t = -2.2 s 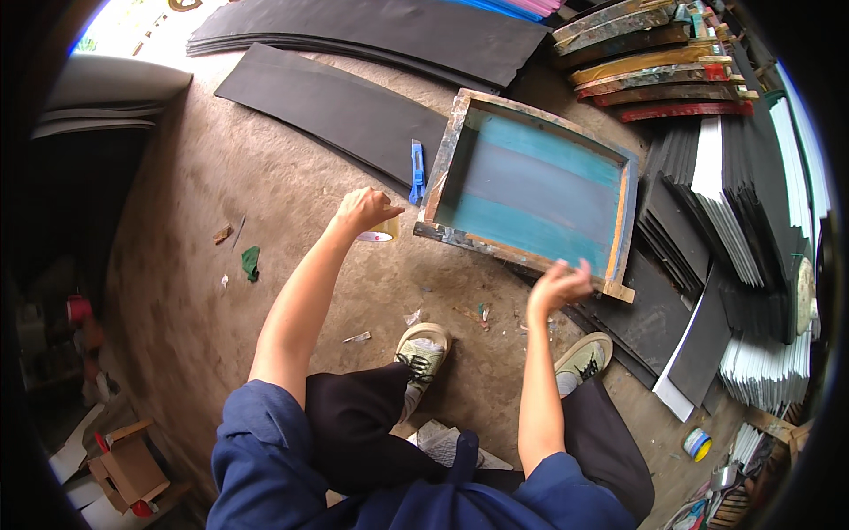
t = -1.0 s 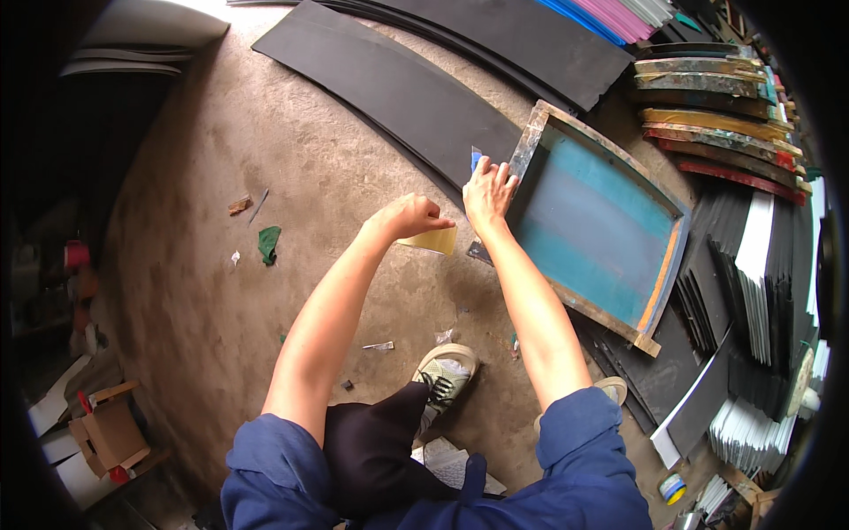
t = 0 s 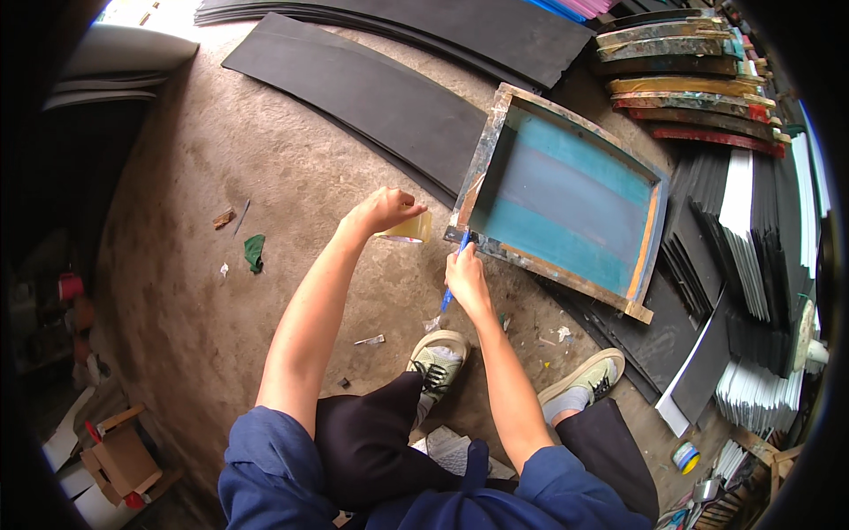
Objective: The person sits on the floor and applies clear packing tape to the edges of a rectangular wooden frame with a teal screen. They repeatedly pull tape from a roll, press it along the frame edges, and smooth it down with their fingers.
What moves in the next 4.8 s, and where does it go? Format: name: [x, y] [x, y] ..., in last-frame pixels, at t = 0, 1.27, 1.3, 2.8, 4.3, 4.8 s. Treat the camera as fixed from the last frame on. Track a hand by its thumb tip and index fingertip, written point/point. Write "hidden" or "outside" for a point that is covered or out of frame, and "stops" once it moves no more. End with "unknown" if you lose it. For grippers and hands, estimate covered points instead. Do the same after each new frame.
roll of clear yellowish packing tape: [405, 227] [416, 140] stops
blue utility knife: [456, 269] [440, 164] [440, 163] [447, 163] stops
strip of clear tape: hidden hidden hidden [567, 272] [718, 244] [632, 231]
left hand: [426, 207]/[411, 209] [427, 162]/[421, 148] [427, 163]/[421, 150] [470, 224]/[467, 215] [536, 123]/[527, 119] [487, 148]/[473, 144]
right hand: [452, 252]/[462, 253] [439, 164]/[452, 154] [438, 164]/[452, 151] [637, 296]/[642, 292] [768, 300]/[768, 290] [718, 263]/[714, 267]

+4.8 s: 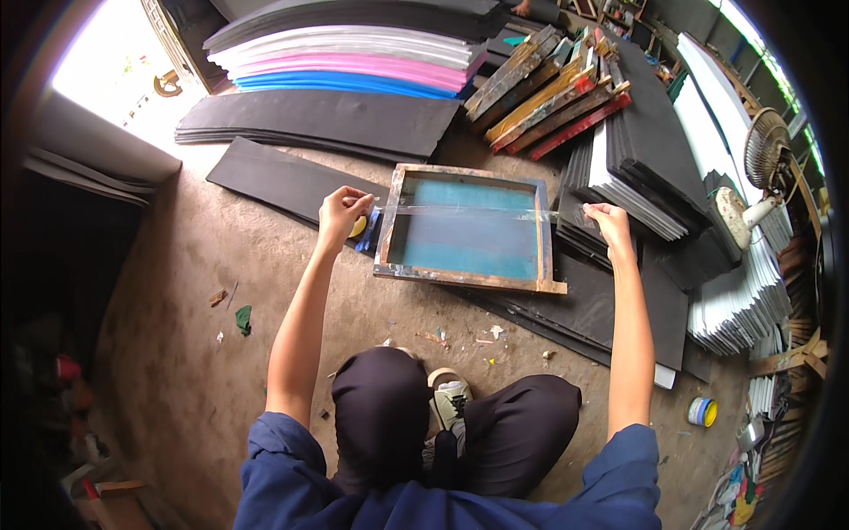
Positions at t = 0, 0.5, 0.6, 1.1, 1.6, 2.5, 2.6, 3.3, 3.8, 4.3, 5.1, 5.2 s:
strip of clear tape: [478, 212] [456, 272] [458, 273] [459, 271] [465, 278] [464, 278] [465, 278] [455, 266] [454, 273] [457, 266] stops
left hand: [371, 197]/[366, 198] [385, 257]/[381, 254] [385, 258]/[383, 254] [390, 268]/[388, 261] [394, 261]/[393, 260] [386, 273]/[387, 268] [387, 273]/[388, 267] [405, 263]/[404, 243] [394, 283]/[398, 270] [401, 247]/[398, 242] [395, 256]/[394, 251] [395, 257]/[394, 252]
right hand: [584, 208]/[585, 214] [539, 275]/[542, 274] [539, 278]/[542, 279] [539, 289]/[542, 278] [539, 292]/[542, 278] [537, 293]/[540, 277] [538, 293]/[540, 277] [514, 285]/[515, 275] [525, 291]/[521, 282] [537, 290]/[531, 286] [540, 285]/[538, 283] [542, 285]/[538, 283]

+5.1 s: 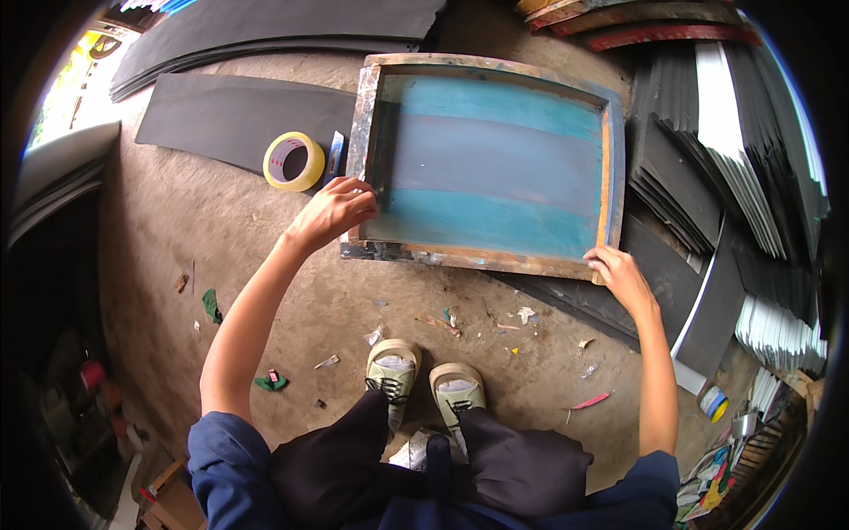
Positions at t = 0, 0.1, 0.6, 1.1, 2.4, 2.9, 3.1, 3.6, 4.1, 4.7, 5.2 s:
strip of clear tape: [480, 237] [480, 236] [465, 233] [463, 234] [494, 199] [482, 162] [479, 154] [421, 128] [415, 137] [425, 144] [521, 273]
left hand: [371, 217]/[370, 209] [372, 219]/[370, 211] [372, 239]/[369, 230] [369, 244]/[367, 235] [414, 130]/[401, 118] [359, 83]/[350, 80] [339, 99]/[328, 97] [326, 111]/[316, 108] [308, 126]/[294, 121] [254, 168]/[242, 161] [216, 252]/[194, 243]
right hand: [594, 264]/[591, 258] [596, 267]/[592, 260] [575, 243]/[566, 238] [561, 240]/[556, 227] [590, 256]/[591, 253] [592, 246]/[594, 244] [587, 236]/[589, 235] [513, 176]/[519, 152] [511, 170]/[520, 155] [564, 161]/[570, 154] [727, 301]/[729, 256]

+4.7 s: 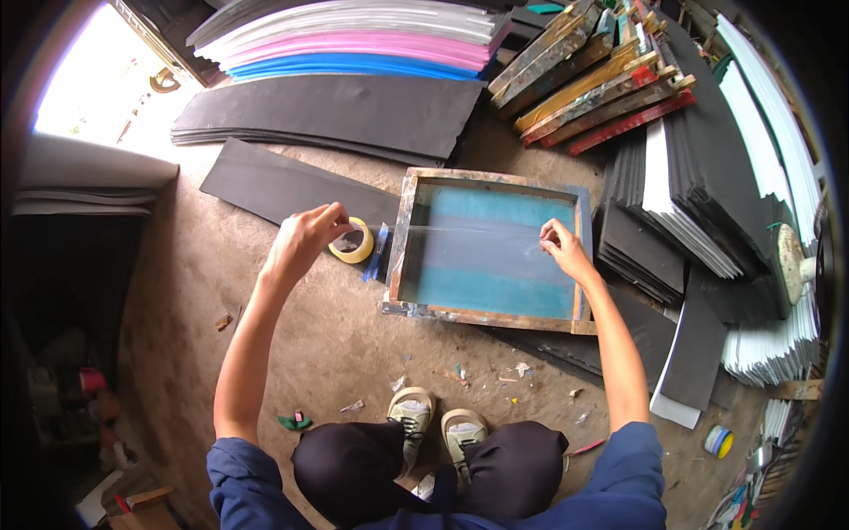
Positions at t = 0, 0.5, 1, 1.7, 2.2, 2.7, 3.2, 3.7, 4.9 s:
strip of clear tape: [448, 231] [495, 272] [519, 261] [597, 260] [561, 252] [680, 183] [736, 296] [760, 294] [492, 258]
left hand: [347, 229]/[340, 223] [339, 260]/[326, 253] [341, 260]/[309, 232] [414, 327]/[404, 316] [418, 339]/[408, 334] [399, 334]/[378, 311] [618, 315]/[618, 145] [597, 360]/[590, 348] [381, 253]/[374, 247]
right hand: [541, 242]/[545, 237] [643, 292]/[638, 265] [703, 301]/[691, 291] [759, 181]/[750, 172] [738, 116]/[731, 109] [732, 123]/[719, 115] unknown

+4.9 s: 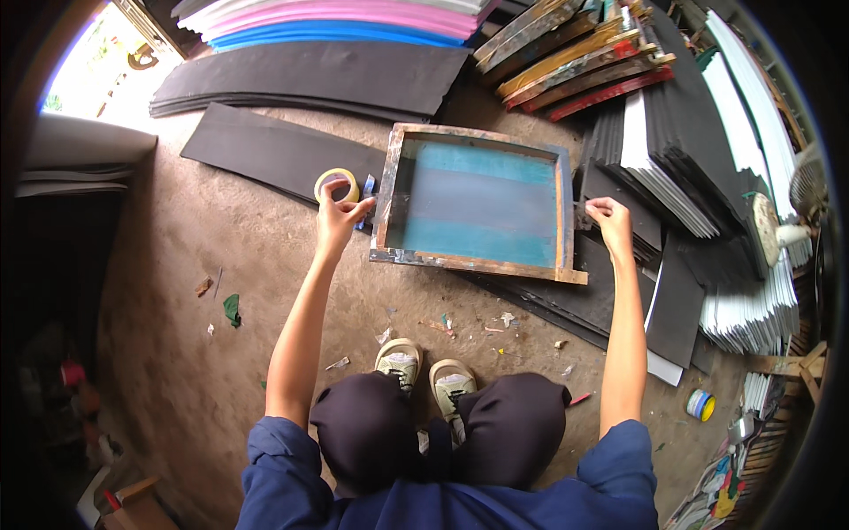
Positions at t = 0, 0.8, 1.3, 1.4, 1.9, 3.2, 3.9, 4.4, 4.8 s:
strip of clear tape: [478, 204] [469, 217] [462, 256] [465, 257] [461, 263] [466, 265] stops
left hand: [368, 198]/[360, 194] [371, 198]/[365, 208] [378, 242]/[369, 237] [379, 243]/[372, 238] [380, 248]/[375, 232] [382, 244]/[385, 244] [384, 249]/[377, 232] [411, 264]/[414, 252] [410, 249]/[412, 248]
right hand: [584, 208]/[585, 204] [577, 221]/[575, 223] [549, 264]/[557, 256] [550, 264]/[557, 259] [546, 271]/[550, 269] [547, 272]/[550, 272] [548, 264]/[548, 256] [526, 269]/[528, 265] [528, 259]/[528, 261]

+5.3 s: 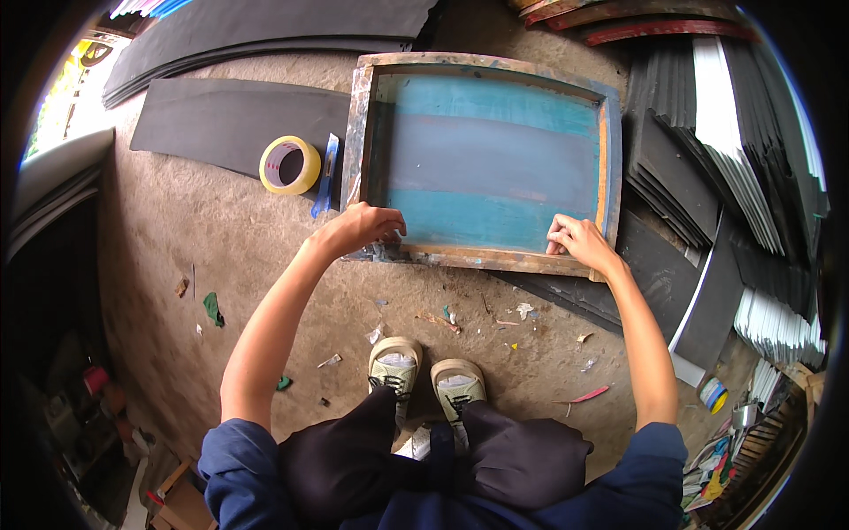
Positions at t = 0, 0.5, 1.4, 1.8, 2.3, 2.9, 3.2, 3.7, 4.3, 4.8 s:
left hand: [394, 230]/[401, 227] [394, 229]/[400, 228] [395, 239]/[397, 224] [421, 262]/[422, 244] [463, 269]/[456, 243] [466, 273]/[460, 242] [470, 271]/[459, 241] stops
right hand: [554, 234]/[556, 238] [556, 241]/[556, 239] [510, 232]/[516, 234] stops

